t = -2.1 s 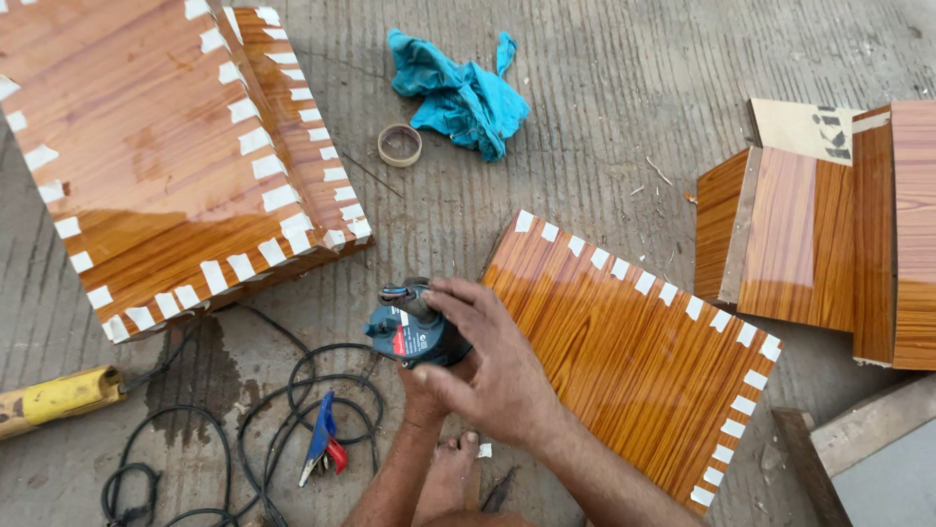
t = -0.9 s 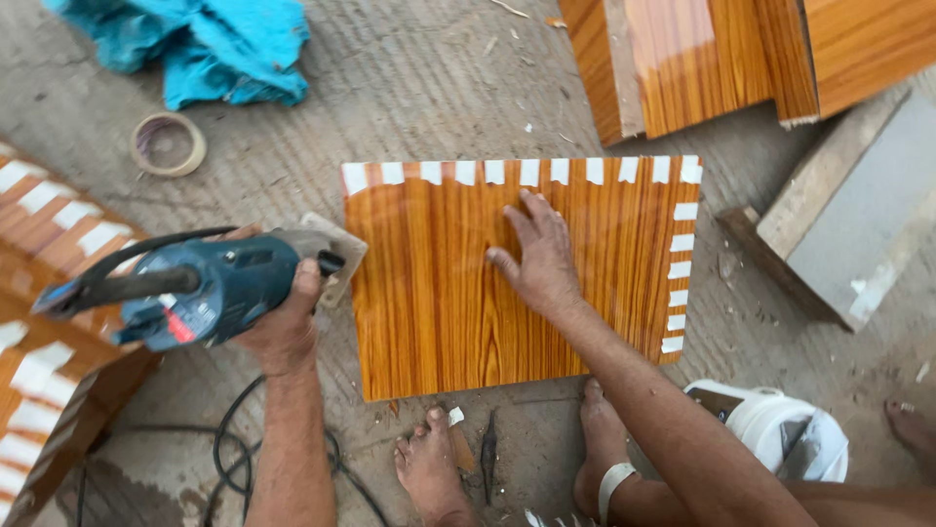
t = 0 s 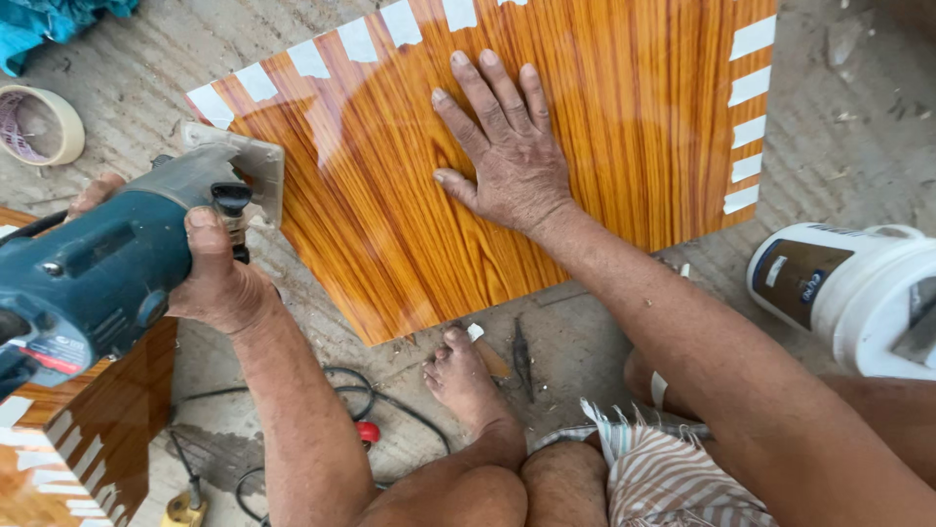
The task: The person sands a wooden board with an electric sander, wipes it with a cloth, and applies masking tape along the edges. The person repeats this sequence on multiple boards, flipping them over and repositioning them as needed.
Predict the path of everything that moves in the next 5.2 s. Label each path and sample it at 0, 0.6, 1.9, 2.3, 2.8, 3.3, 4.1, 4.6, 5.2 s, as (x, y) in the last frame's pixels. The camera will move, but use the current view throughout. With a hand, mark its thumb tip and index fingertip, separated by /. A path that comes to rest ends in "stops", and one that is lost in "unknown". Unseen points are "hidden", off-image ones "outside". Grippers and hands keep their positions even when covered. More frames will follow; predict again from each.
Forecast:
blue and silver corded power tool: (124, 252) (106, 228) (56, 155) (83, 194) (170, 280) (238, 335) (344, 431) (355, 433) (280, 359)
left hand: (210, 218)/(70, 229) (189, 193)/(51, 199) (134, 126)/outside (161, 157)/(14, 160) (239, 243)/(127, 247) (298, 292)/(202, 312) (385, 390)/(310, 412) (391, 385)/(325, 410) (342, 308)/(240, 325)
right hand: (436, 174)/(437, 91) (432, 180)/(433, 99) (435, 180)/(439, 100) (435, 181)/(437, 101) (436, 176)/(439, 95) (441, 170)/(442, 90) (464, 143)/(460, 70) (474, 142)/(469, 68) (474, 140)/(469, 69)

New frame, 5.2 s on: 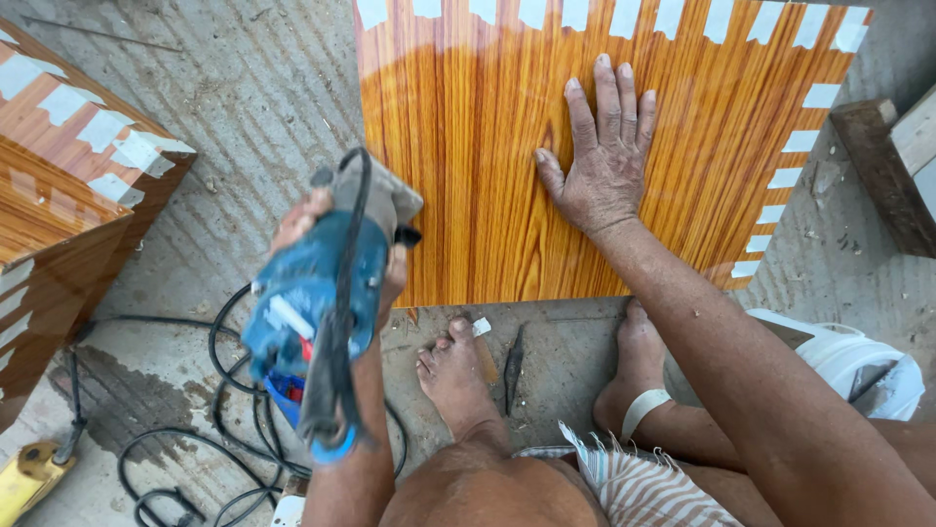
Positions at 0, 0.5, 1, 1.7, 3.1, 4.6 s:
blue and silver corded power tool: (329, 278) (272, 42) outside outside (390, 375) (219, 366)
left hand: (406, 248)/(309, 224) (381, 55)/(344, 33) outside outside (406, 350)/(355, 344) (208, 394)/(175, 367)
right hand: (543, 149)/(574, 83) (539, 152)/(572, 84) (538, 154)/(570, 87) (537, 154)/(568, 86) (554, 143)/(584, 75) (407, 294)/(386, 256)

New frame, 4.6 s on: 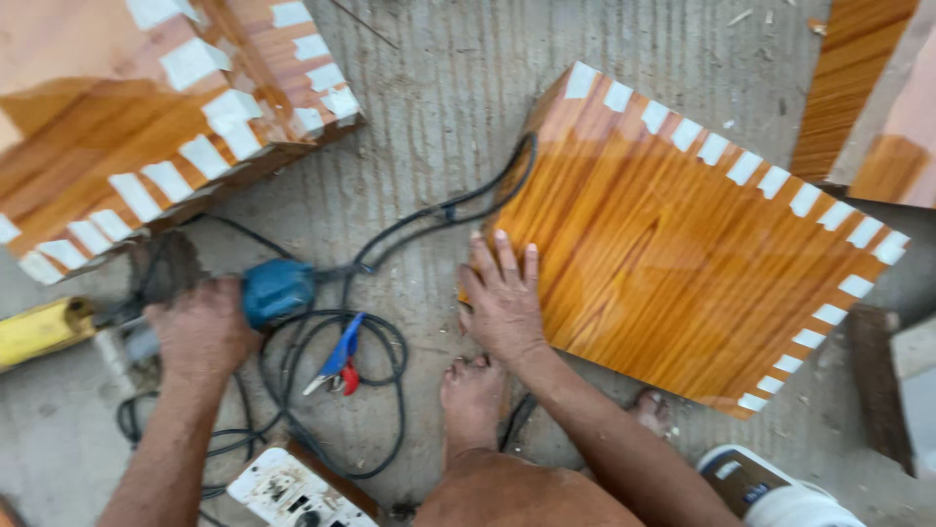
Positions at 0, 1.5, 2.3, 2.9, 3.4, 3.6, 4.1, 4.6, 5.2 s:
glossy wood-grain box with taped edges: (673, 249) (653, 233) (630, 137) (626, 138) (626, 138) (626, 138) (626, 138) (626, 138) (592, 148)
roll of masking tape: outside outside outside outside outside outside outside outside (441, 28)
left hand: (244, 325)/(230, 289) (487, 241)/(479, 232) (487, 255)/(458, 243) (283, 256)/(269, 234) (289, 242)/(277, 230) (287, 242)/(276, 231) (291, 237)/(283, 238) outside (445, 47)/(446, 57)
right hand: (465, 311)/(464, 273) (864, 264)/(864, 257) (797, 88)/(792, 69) (720, 285)/(732, 234) (689, 361)/(689, 317) (680, 364)/(675, 324) (674, 362)/(668, 324) (631, 367)/(627, 329) (617, 291)/(624, 283)

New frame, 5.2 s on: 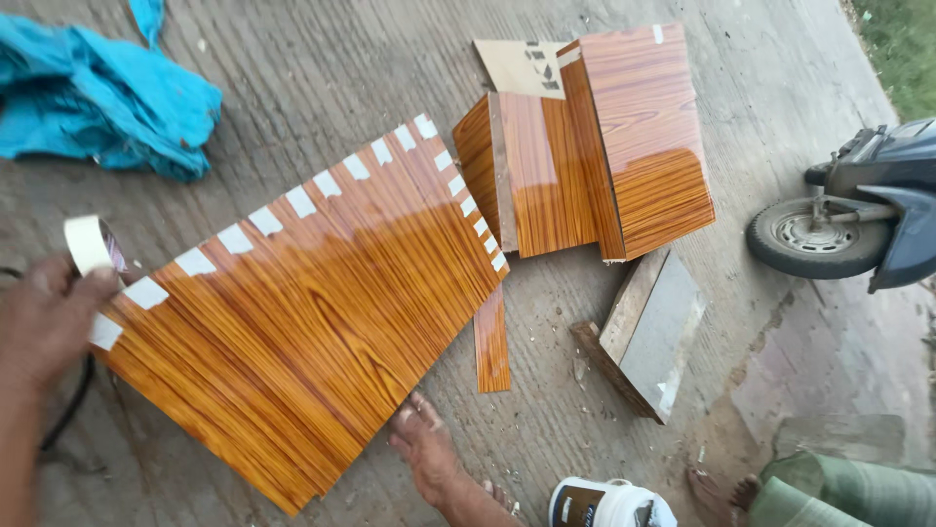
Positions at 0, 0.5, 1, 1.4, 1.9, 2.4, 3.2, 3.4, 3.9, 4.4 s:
glossy wood-grain box with taped edges: (314, 315) (330, 324) (321, 315) (336, 299) stops
roll of masking tape: (97, 252) (34, 362) (55, 487) (128, 489) outside outside outside outside outside outside
left hand: (109, 269)/(118, 274) (80, 383)/(72, 373) (111, 483)/(102, 475) (173, 504)/(174, 486) outside outside outside outside outside outside
right hand: (404, 416)/(412, 399) (431, 390)/(417, 380) (435, 341)/(432, 330) (358, 376)/(361, 340) outside/(300, 497) outside/(318, 492) outside outside outside outside

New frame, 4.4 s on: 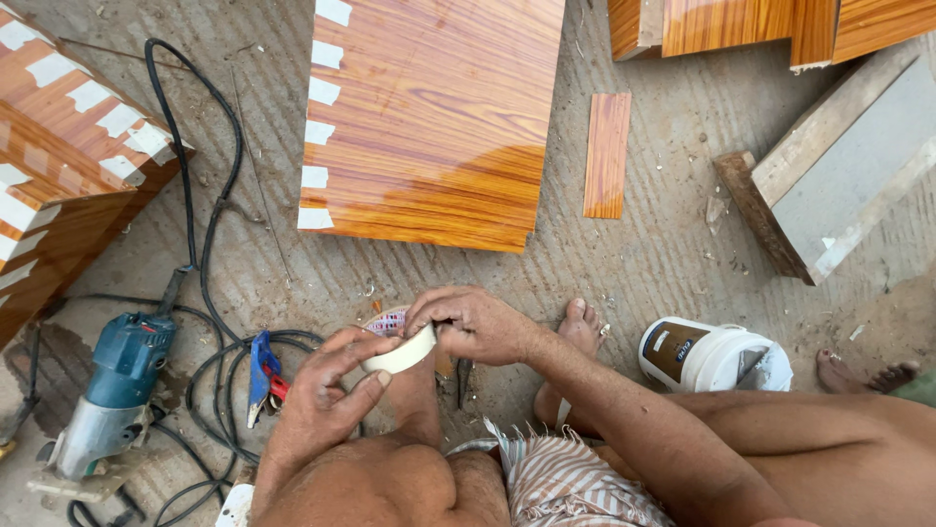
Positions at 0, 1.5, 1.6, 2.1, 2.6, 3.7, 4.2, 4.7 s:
roll of masking tape: (398, 341) (366, 303) (353, 291) (319, 236) (329, 243) (371, 266) (366, 262) (367, 242)
left hand: (382, 379)/(394, 339) (363, 318)/(354, 294) (356, 299)/(340, 277) (325, 225)/(317, 224) (325, 224)/(328, 222) (337, 240)/(354, 238) (378, 272)/(343, 235) (373, 234)/(371, 239)
right hand: (440, 339)/(406, 330) (386, 279)/(393, 271) (376, 260)/(382, 255) (329, 197)/(338, 185) (329, 190)/(350, 162) (328, 230)/(322, 167) (381, 251)/(389, 243) (368, 212)/(401, 168)

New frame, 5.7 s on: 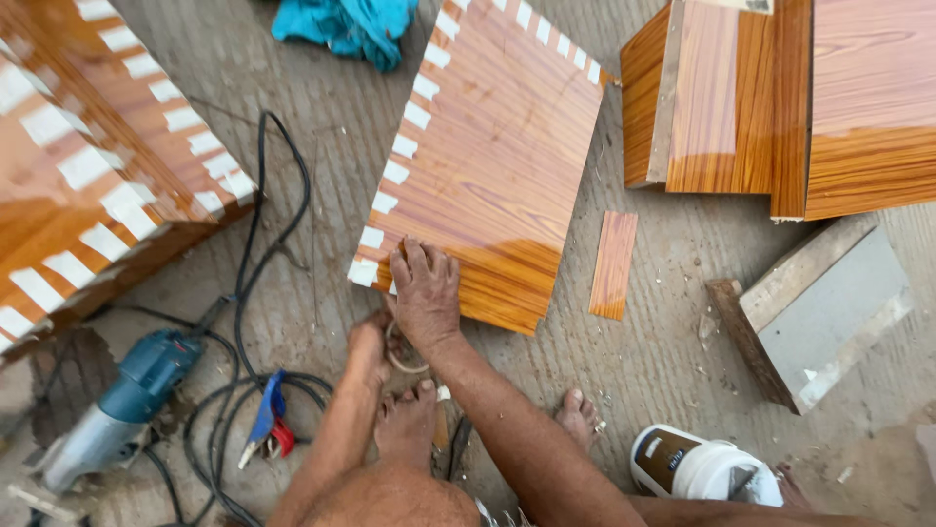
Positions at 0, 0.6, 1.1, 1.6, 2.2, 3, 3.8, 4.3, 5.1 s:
roll of masking tape: (408, 346) (417, 330) (413, 323) (422, 330) (427, 354) (436, 335) (431, 336) (429, 355) (454, 364)
left hand: (386, 307)/(394, 306) (423, 338)/(398, 304) (424, 315)/(420, 321) (422, 304)/(422, 313) (414, 320)/(420, 317) (446, 334)/(430, 321) (441, 320)/(432, 330) (424, 323)/(423, 329) (466, 383)/(470, 340)
right hand: (387, 296)/(395, 247) (431, 319)/(438, 316) (429, 299)/(462, 273) (431, 277)/(460, 244) (414, 315)/(435, 267) (456, 319)/(464, 316) (451, 304)/(483, 270) (444, 325)/(462, 284) (473, 363)/(479, 357)

